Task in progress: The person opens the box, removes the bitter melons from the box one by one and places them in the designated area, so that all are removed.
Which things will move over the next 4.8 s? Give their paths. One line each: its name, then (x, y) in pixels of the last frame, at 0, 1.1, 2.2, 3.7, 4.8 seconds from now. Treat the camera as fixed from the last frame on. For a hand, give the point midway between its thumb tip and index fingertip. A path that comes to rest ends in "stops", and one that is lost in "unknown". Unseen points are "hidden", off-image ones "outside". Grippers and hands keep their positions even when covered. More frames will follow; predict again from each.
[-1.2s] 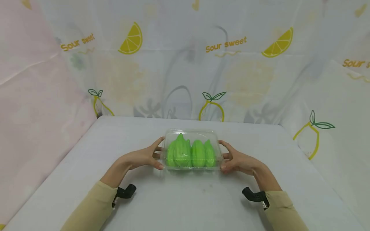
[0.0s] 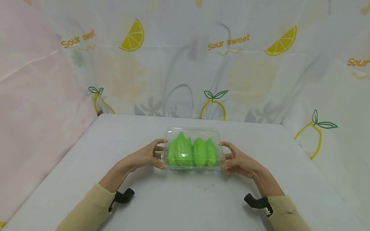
right hand: (218, 154) (219, 157) (220, 161) (222, 165) (222, 164)

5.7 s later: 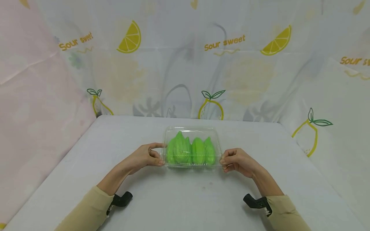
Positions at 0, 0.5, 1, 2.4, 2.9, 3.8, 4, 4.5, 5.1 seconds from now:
right hand: (219, 163) (219, 162) (219, 162) (220, 164) (220, 162) (219, 153) (219, 151) (220, 149) (221, 146)

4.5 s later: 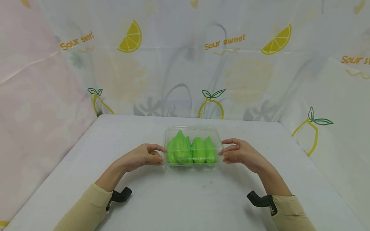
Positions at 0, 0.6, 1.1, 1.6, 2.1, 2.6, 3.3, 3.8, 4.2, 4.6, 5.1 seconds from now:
left hand: (161, 156) (161, 157) (160, 156) (160, 154) (160, 147) stops
right hand: (220, 148) (221, 146) (221, 143) (221, 142) (221, 143) (221, 140) (222, 131) (222, 128) (220, 127) stops

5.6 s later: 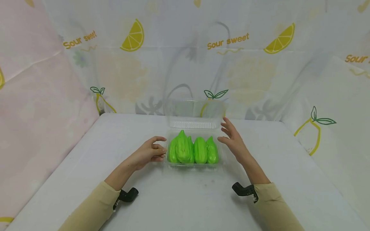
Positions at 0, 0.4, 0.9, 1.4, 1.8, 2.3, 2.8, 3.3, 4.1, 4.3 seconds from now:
right hand: (218, 127) (218, 127) (218, 126) (217, 125) (217, 127) (217, 129) (217, 130) (217, 132) (213, 138) (212, 137)

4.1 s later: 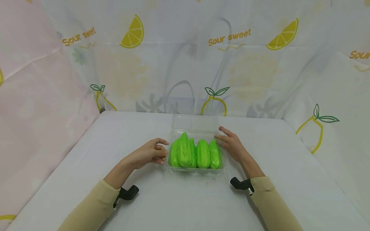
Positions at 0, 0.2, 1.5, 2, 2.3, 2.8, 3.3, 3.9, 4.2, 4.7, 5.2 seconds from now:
green bitter melon: (203, 154) (203, 154) (203, 154) (203, 154) (203, 154) (203, 154) (203, 154) (203, 153) (203, 153) (204, 150) (206, 143)
right hand: (214, 136) (213, 135) (216, 126) (205, 136) (201, 142) (196, 149) (194, 153) (194, 155) (197, 154) (198, 151) (201, 144)

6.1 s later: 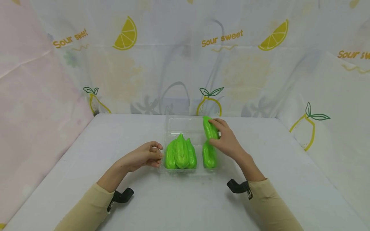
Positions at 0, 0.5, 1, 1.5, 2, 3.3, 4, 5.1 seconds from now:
green bitter melon: (211, 130) (216, 127) (221, 127) (222, 129) (221, 131) stops
right hand: (208, 130) (213, 127) (218, 126) (220, 127) (219, 130) (217, 132) (218, 130) (210, 127)

